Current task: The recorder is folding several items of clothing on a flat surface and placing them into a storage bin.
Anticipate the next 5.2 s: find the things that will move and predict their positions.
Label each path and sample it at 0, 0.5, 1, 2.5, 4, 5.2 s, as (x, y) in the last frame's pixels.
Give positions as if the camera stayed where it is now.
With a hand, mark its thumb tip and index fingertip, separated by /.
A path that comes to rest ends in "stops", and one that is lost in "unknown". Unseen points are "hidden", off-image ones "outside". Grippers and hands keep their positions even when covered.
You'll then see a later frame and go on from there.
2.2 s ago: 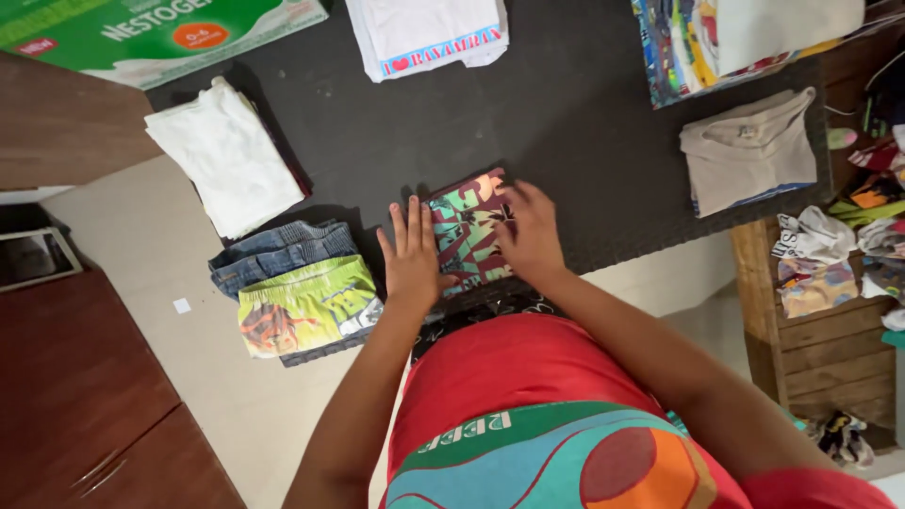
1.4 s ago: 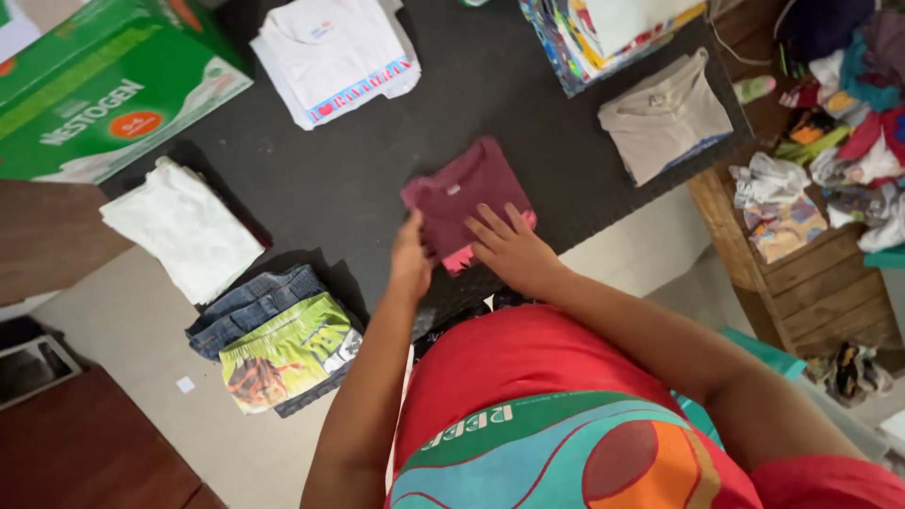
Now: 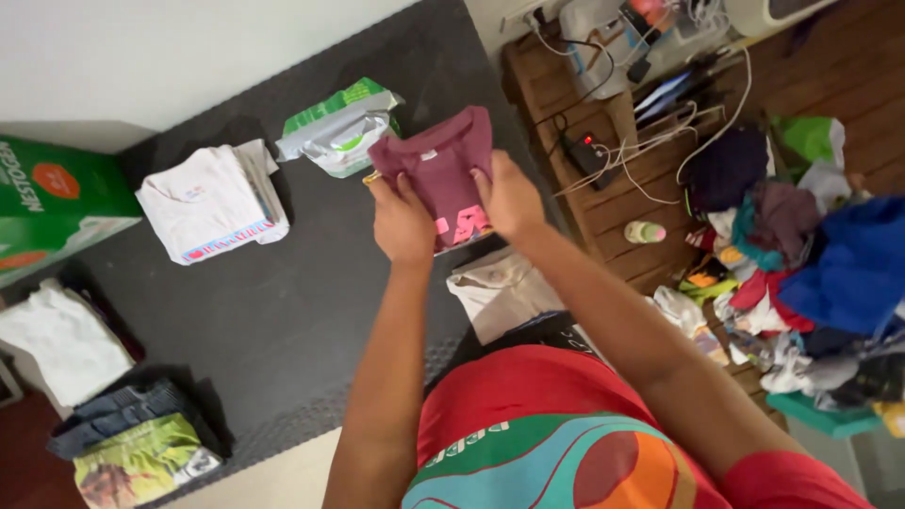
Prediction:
maroon printed t-shirt: (440, 181) (438, 187) (454, 224) outside outside outside
stack of folded colorful shirts: (440, 195) (435, 201) (442, 230) outside outside outside
left hand: (404, 177)/(383, 178) (400, 187)/(409, 195) (411, 224)/(402, 201) outside outside outside
right hand: (475, 171)/(489, 159) (472, 177)/(501, 151) (493, 219)/(502, 185) outside outside outside

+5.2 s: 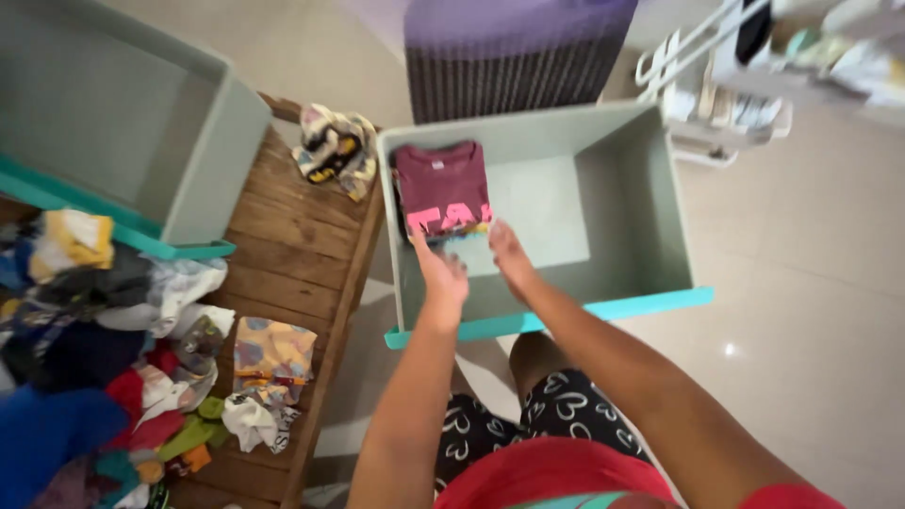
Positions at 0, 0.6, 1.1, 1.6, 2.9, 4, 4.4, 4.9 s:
royal blue shorts: (45, 445) (45, 445) (45, 445) (45, 445) outside outside outside outside
left hand: (415, 233)/(436, 233) (439, 461)/(425, 439) outside outside outside outside outside outside
right hand: (491, 234)/(496, 225) (443, 502)/(413, 483) outside (120, 495)/(109, 483) outside outside outside outside

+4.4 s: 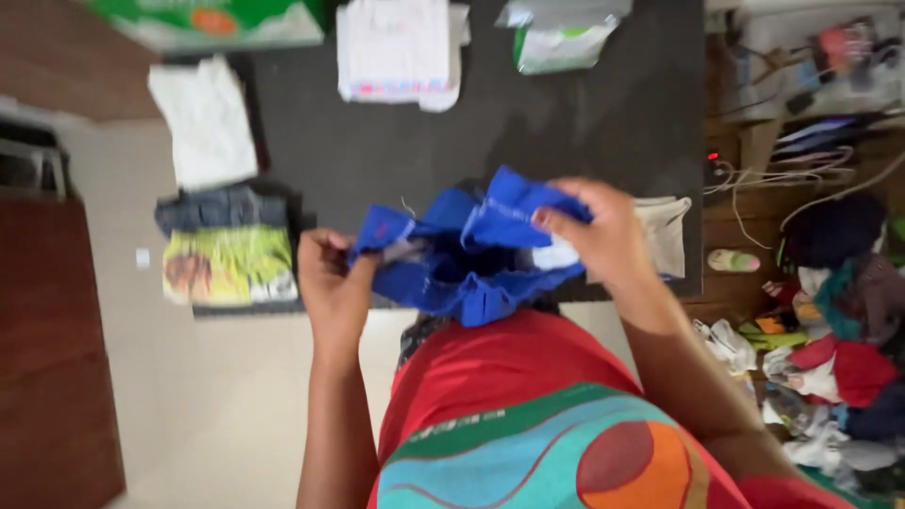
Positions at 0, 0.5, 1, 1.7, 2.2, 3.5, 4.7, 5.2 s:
royal blue shorts: (471, 252) (465, 234) (424, 207) (442, 159) (467, 151) (459, 205) (460, 197) (465, 144)
left hand: (371, 251)/(348, 243) (425, 240)/(430, 233) (364, 175)/(355, 169) (305, 76)/(307, 92) (384, 242)/(378, 235) (386, 231)/(393, 228) (421, 155)/(415, 150) (344, 183)/(353, 136)
right hand: (542, 212)/(543, 193) (471, 264)/(453, 244) (469, 247)/(459, 234) (532, 128)/(549, 97) (511, 267)/(498, 256) (529, 260)/(523, 263) (514, 155)/(523, 148) (546, 197)/(549, 165)

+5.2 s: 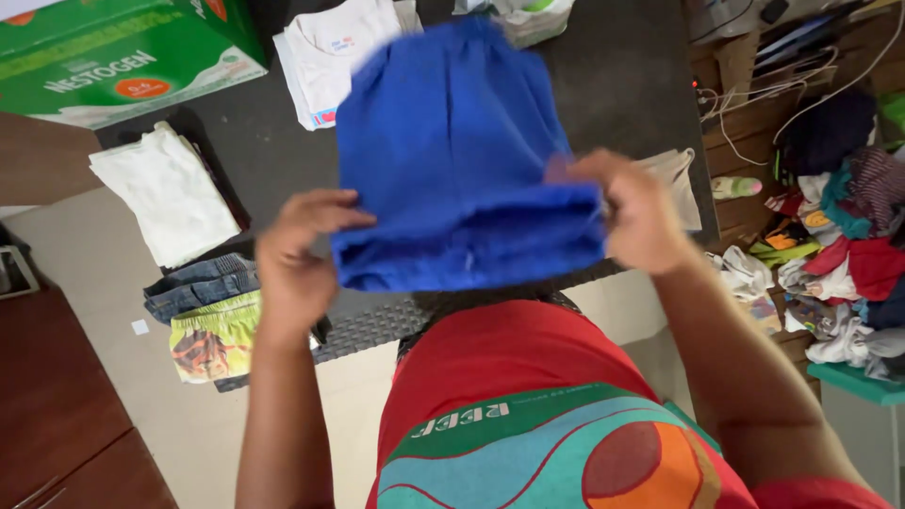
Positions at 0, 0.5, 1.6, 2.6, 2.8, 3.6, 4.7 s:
royal blue shorts: (460, 167) (461, 235) (459, 194) (398, 216) (418, 238) (440, 263) (405, 286)
left hand: (348, 251)/(348, 206) (406, 311)/(412, 295) (401, 193)/(381, 187) (413, 218)/(436, 216) (394, 227)/(403, 213) (396, 281)/(388, 267) (268, 354)/(246, 347)
right hand: (566, 210)/(564, 179) (543, 301)/(531, 282) (524, 157)/(531, 144) (422, 257)/(428, 231) (432, 283)/(429, 268) (485, 260)/(498, 256) (352, 319)/(353, 295)

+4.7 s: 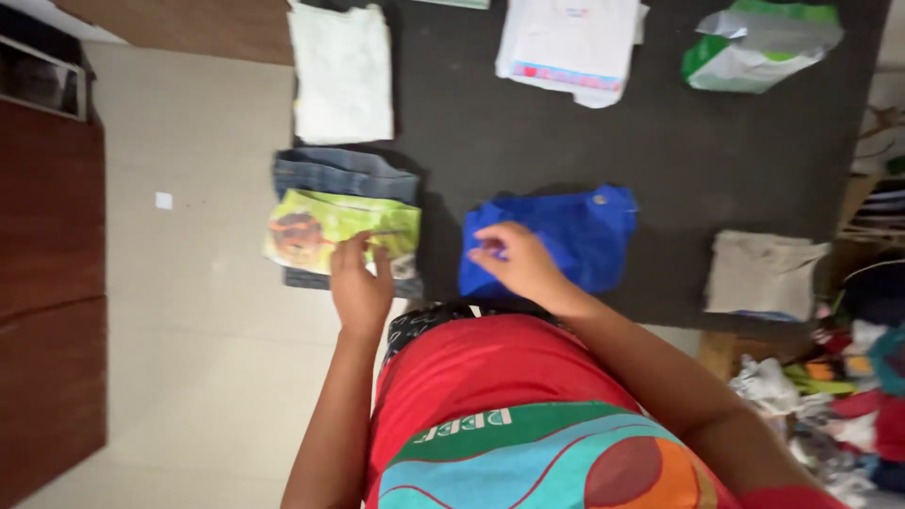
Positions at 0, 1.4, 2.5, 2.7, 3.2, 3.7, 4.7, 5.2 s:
royal blue shorts: (554, 243) (554, 243) (546, 242) (540, 246) (332, 220) (345, 230) (355, 205) (355, 205)
lime green cartoon shorts: (342, 233) (649, 241) (761, 173) stops
left hand: (381, 249)/(366, 233) (619, 252)/(628, 239) (477, 244)/(444, 246) (499, 242)/(492, 242) (264, 207)/(266, 200) (271, 208)/(277, 219) (335, 228)/(308, 187) (388, 280)/(392, 253)
right hand: (474, 252)/(483, 230) (714, 261)/(685, 242) (585, 257)/(615, 218) (565, 247)/(589, 230) (400, 220)/(401, 198) (395, 242)/(423, 208) (349, 252)/(350, 202) (450, 277)/(461, 253)

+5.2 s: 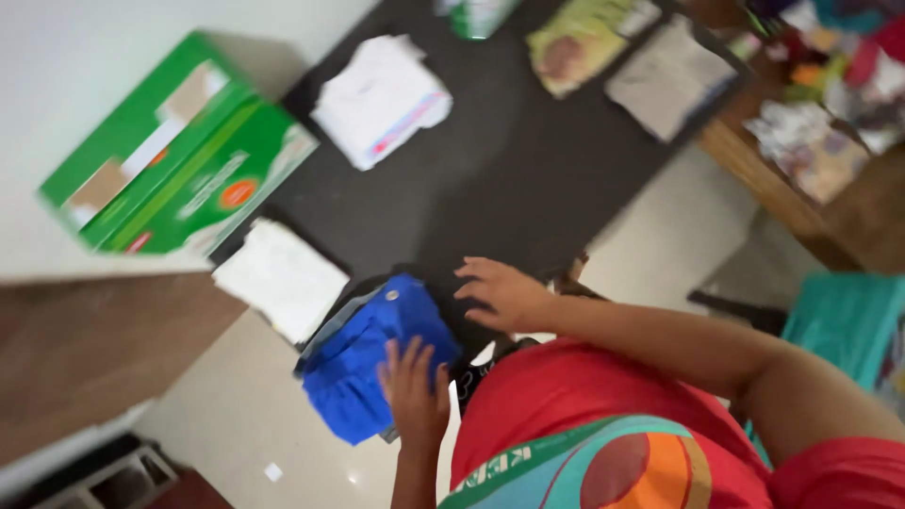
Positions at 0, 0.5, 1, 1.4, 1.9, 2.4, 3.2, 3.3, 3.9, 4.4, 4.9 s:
black shorts with white pockets: hidden hidden hidden outside outside outside outside outside outside (801, 131) (806, 98)
left hand: (439, 368)/(422, 348) (642, 279)/(641, 257) (824, 221)/(826, 197) (901, 113)/(903, 95) outside outside/(898, 43) outside outside outside/(894, 59) (743, 167)/(731, 143) (783, 178)/(764, 170)
right hand: (472, 321)/(461, 299) (686, 268)/(683, 253) (853, 221)/(844, 212) outside outside outside outside outside outside (890, 48)/(863, 74) outside

